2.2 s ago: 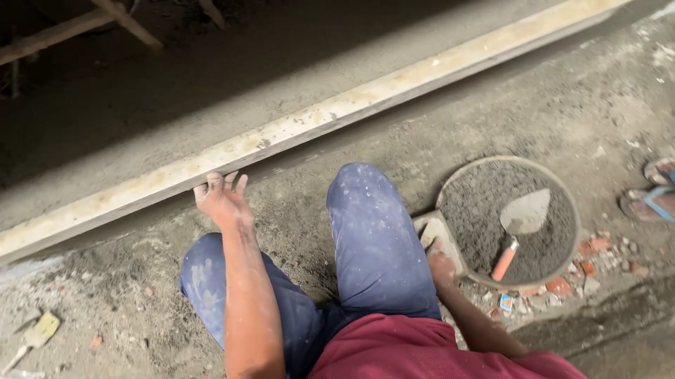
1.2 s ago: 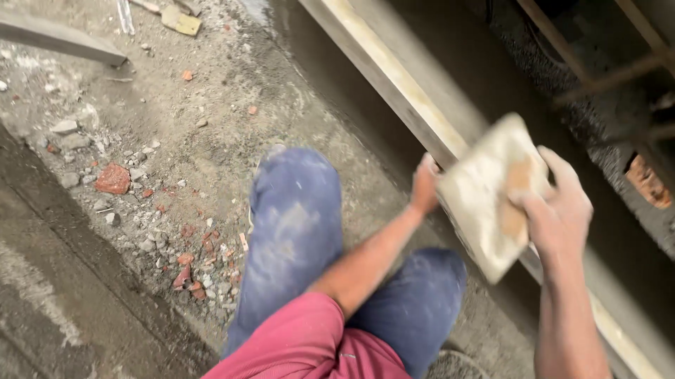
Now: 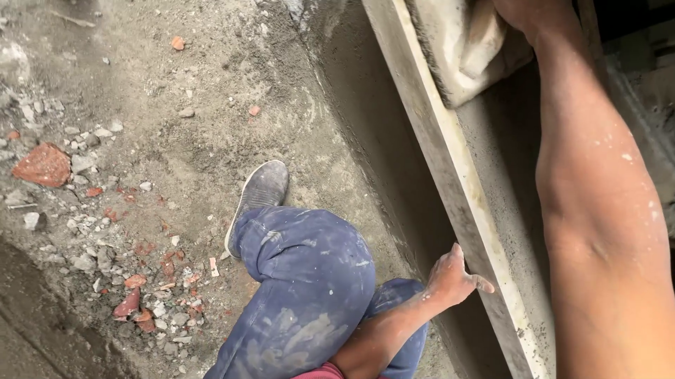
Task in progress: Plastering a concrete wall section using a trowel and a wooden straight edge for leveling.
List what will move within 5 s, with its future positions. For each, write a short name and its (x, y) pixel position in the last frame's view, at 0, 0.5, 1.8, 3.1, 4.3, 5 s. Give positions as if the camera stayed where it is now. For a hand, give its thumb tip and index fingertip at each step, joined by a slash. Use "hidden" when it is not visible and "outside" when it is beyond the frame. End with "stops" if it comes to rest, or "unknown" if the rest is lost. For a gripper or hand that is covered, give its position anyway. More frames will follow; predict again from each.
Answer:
long pale straight edge: (487, 253) (492, 258) (499, 275) (495, 272) (502, 284) (497, 268)
rectangular plastering float: (469, 40) (466, 38) (454, 191) (499, 171) (489, 112) (585, 310)
left hand: (497, 287)/(460, 254) (501, 293)/(460, 255) (493, 274)/(462, 227) (492, 275)/(457, 243) (501, 297)/(460, 250) (503, 281)/(474, 253)
right hand: outside/(497, 4) outside (480, 165)/(487, 110) (504, 142)/(508, 125) (521, 89)/(530, 78) (582, 307)/(590, 283)

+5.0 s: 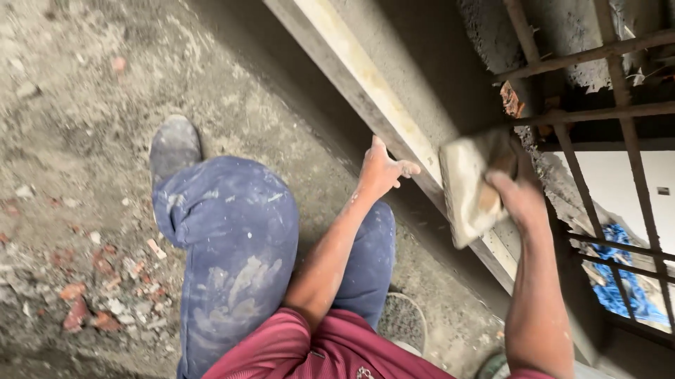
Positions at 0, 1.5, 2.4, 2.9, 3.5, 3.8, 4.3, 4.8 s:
long pale straight edge: (413, 156) (411, 203) (409, 214) (423, 217) (421, 188) (414, 168) (406, 187) (424, 181)
rectangular plastering float: (480, 184) (524, 284) (440, 372) outside (355, 363) stops
left hand: (418, 167)/(391, 145) (400, 194)/(378, 161) (386, 185)/(375, 162) (405, 187)/(395, 172) (403, 168)/(388, 152) (412, 137)/(376, 127) (394, 151)/(363, 137) (420, 145)/(374, 125)
right hand: (485, 176)/(496, 151) (523, 281)/(534, 281) (436, 376)/outside outside (454, 247)/(443, 248) (461, 255)/(441, 249) (455, 254)/(437, 243) (478, 260)/(458, 244)

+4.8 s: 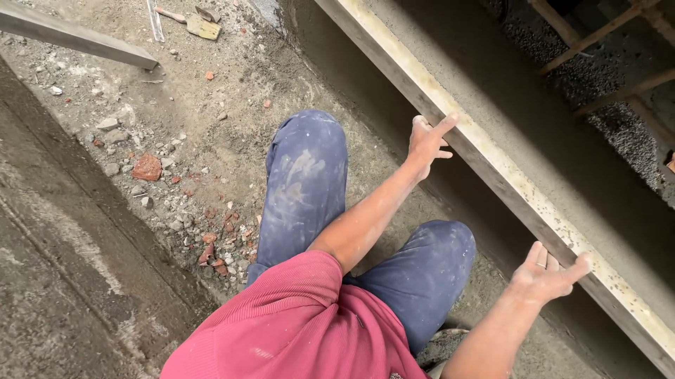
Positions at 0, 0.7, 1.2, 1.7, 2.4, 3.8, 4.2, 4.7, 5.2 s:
long pale straight edge: (487, 163) (498, 178) (500, 191) (485, 186) (500, 138) (517, 157) (522, 155) (528, 178) (525, 210)
left hand: (456, 116)/(429, 120) (462, 124)/(427, 127) (458, 147)/(432, 144) (432, 116)/(421, 138) (473, 103)/(455, 129) (412, 59)/(423, 49) (412, 47)/(403, 47) (406, 66)/(403, 45) (405, 59)/(419, 33)
right hand: (589, 257)/(572, 252) (591, 274)/(567, 273) (584, 285)/(564, 285) (538, 282)/(598, 300) (558, 225)/(608, 223) (550, 222)/(601, 216) (552, 222)/(600, 215) (544, 230)/(592, 220) (534, 259)/(593, 254)

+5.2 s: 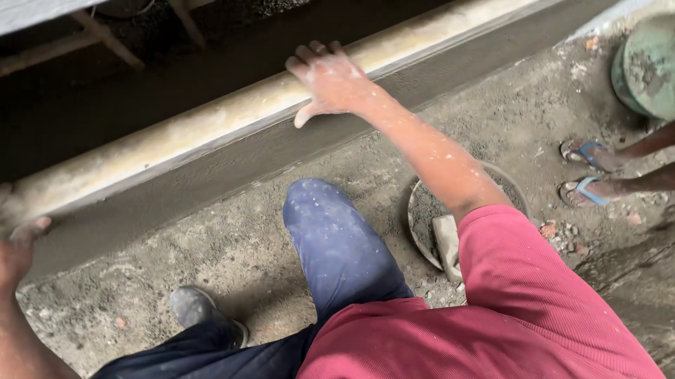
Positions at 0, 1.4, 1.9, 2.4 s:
long pale straight edge: (253, 107) (245, 128) (216, 108) (185, 88)
left hand: (49, 219)/(8, 203) (59, 241)/(18, 216) unknown
right hand: (297, 128)/(299, 62) (297, 140)/(286, 78) unknown

